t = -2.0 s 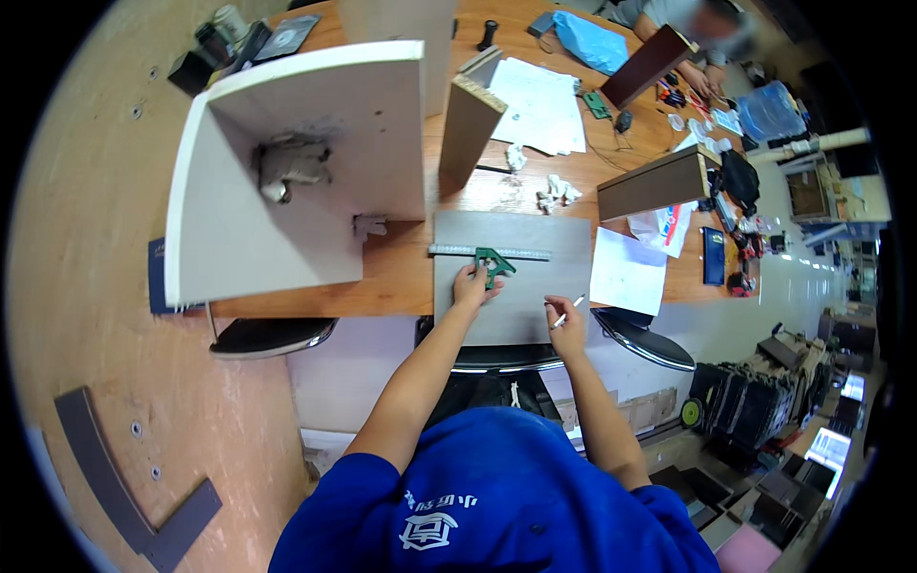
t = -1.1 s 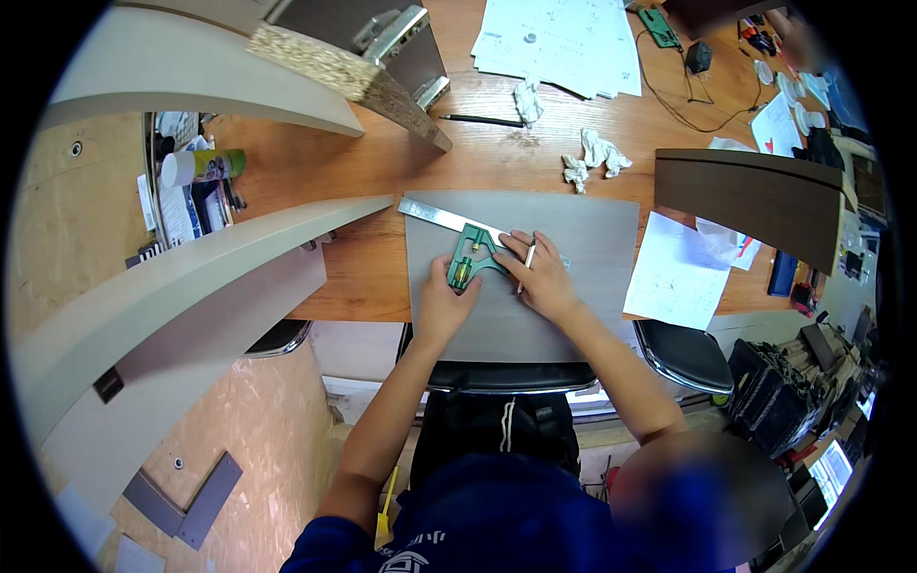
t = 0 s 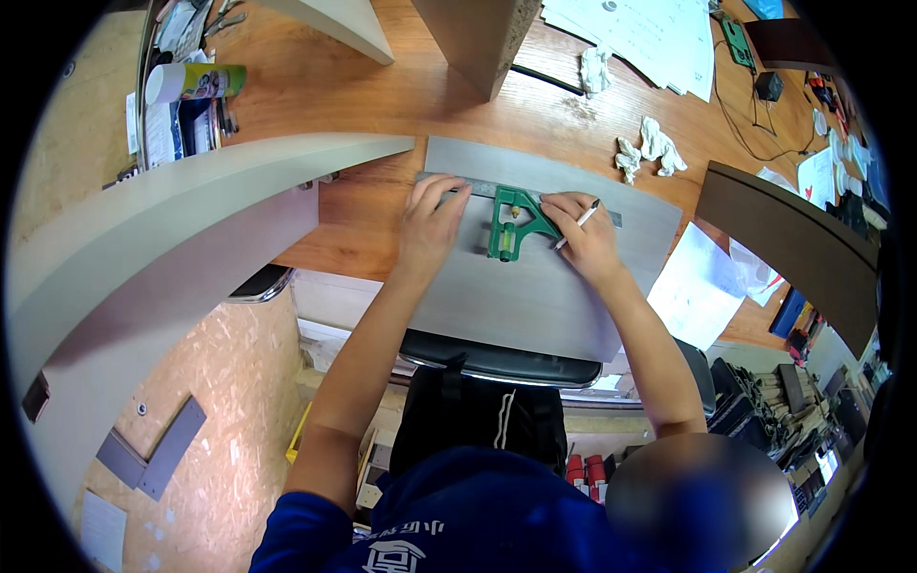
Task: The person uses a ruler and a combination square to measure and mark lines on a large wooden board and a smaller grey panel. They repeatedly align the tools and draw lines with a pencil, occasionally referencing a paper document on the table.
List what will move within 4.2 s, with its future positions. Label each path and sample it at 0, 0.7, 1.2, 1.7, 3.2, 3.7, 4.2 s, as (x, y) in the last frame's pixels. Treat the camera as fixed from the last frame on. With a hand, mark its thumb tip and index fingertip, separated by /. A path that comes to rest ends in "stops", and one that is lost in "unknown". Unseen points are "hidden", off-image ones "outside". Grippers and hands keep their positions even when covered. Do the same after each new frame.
green combination square head: (516, 219) (519, 223) (503, 227) (477, 268) (370, 220) (362, 218) (362, 218)
steel ruler: (519, 195) (523, 200) (516, 203) (474, 240) (528, 219) (510, 199) (509, 195)
white pencil: (577, 225) (580, 221) (567, 234) (566, 256) (602, 245) (591, 227) (594, 226)
left hand: (463, 201)/(469, 188) (456, 214)/(450, 201) (500, 219)/(503, 218) (491, 263)/(485, 266) (371, 220)/(358, 215) (442, 216)/(426, 190) (449, 204)/(433, 187)
right hand: (563, 230)/(548, 207) (562, 232)/(548, 208) (546, 235)/(540, 216) (530, 277)/(535, 254) (570, 258)/(579, 237) (563, 224)/(562, 213) (566, 221)/(565, 214)

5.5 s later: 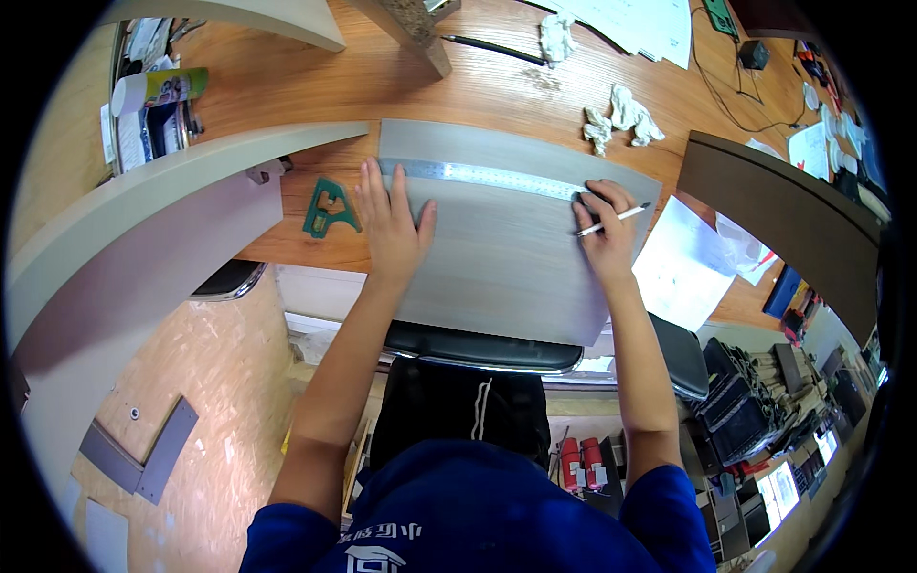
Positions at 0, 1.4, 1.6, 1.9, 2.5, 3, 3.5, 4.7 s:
left hand: (433, 203)/(403, 167) (426, 199)/(394, 168) (425, 199)/(392, 170) (427, 200)/(393, 172) (391, 180)/(377, 171) (386, 176)/(381, 171) (387, 176)/(382, 171) (425, 216)/(418, 183)

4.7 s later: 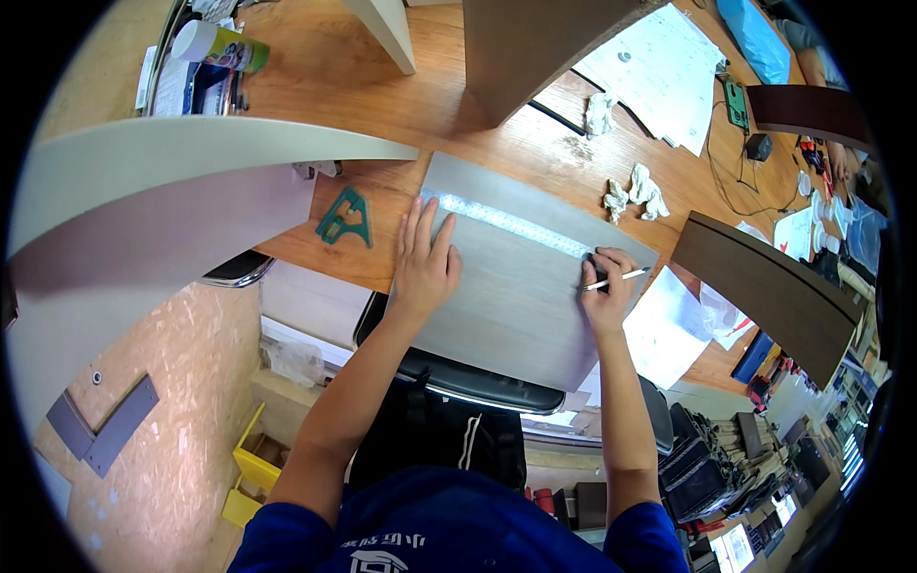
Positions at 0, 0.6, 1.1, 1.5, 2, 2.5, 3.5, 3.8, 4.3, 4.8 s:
green combination square head: (345, 219) (345, 219) (345, 219) (345, 219) (345, 219) (345, 219) (352, 215) (356, 216) (364, 256) (327, 310)
steel ruler: (516, 225) (516, 227) (517, 225) (519, 224) (518, 248) (497, 270) (420, 249) (428, 250) (470, 244) (462, 235)
white pencil: (616, 278) (615, 280) (615, 278) (615, 277) (584, 319) (520, 322) (432, 287) (438, 284) (493, 271) (486, 231)
left hand: (450, 248)/(451, 217) (454, 250)/(461, 216) (457, 245)/(461, 212) (458, 247)/(464, 213) (479, 237)/(482, 211) (494, 251)/(506, 220) (360, 234)/(341, 203) (352, 237)/(335, 214) (368, 278)/(364, 258) (338, 343)/(342, 325)
right hand: (589, 265)/(598, 262) (589, 266)/(598, 262) (588, 263)/(596, 259) (589, 263)/(596, 259) (558, 309)/(566, 308) (496, 326)/(498, 307) (414, 297)/(410, 269) (427, 291)/(415, 267) (478, 271)/(479, 255) (477, 250)/(480, 239)

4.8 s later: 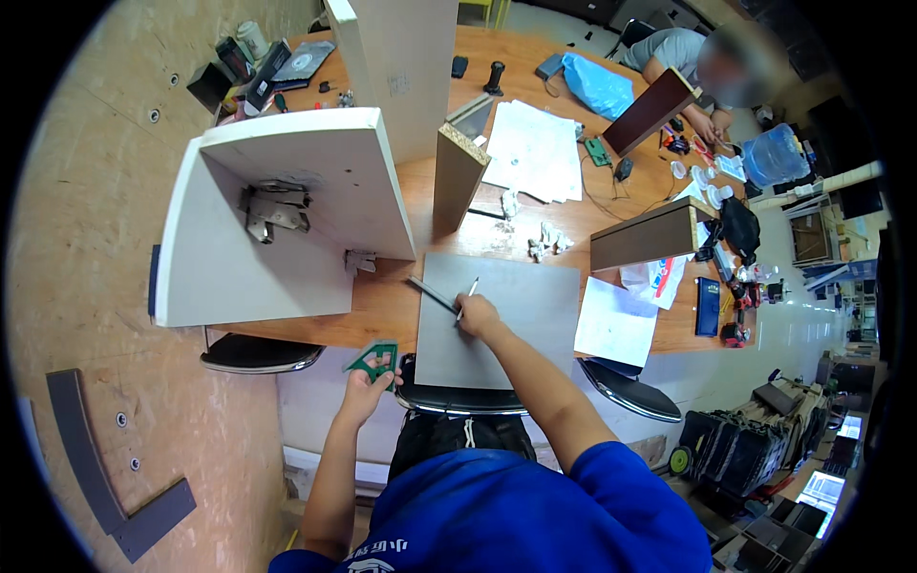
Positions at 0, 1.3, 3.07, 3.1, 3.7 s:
green combination square head: (377, 362) (461, 414) (477, 473) (478, 474) (463, 494)
steel ruler: (451, 308) (532, 417) (530, 473) (529, 474) (516, 491)
white pencil: (466, 301) (595, 446) (591, 486) (590, 488) (585, 498)
left hand: (392, 373)/(393, 362) (467, 416)/(469, 419) (487, 480)/(493, 467) (486, 483)/(495, 469) (473, 505)/(486, 477)
right hand: (464, 315)/(463, 308) (563, 448)/(566, 440) (557, 487)/(562, 479) (557, 488)/(562, 480) (546, 497)/(554, 492)

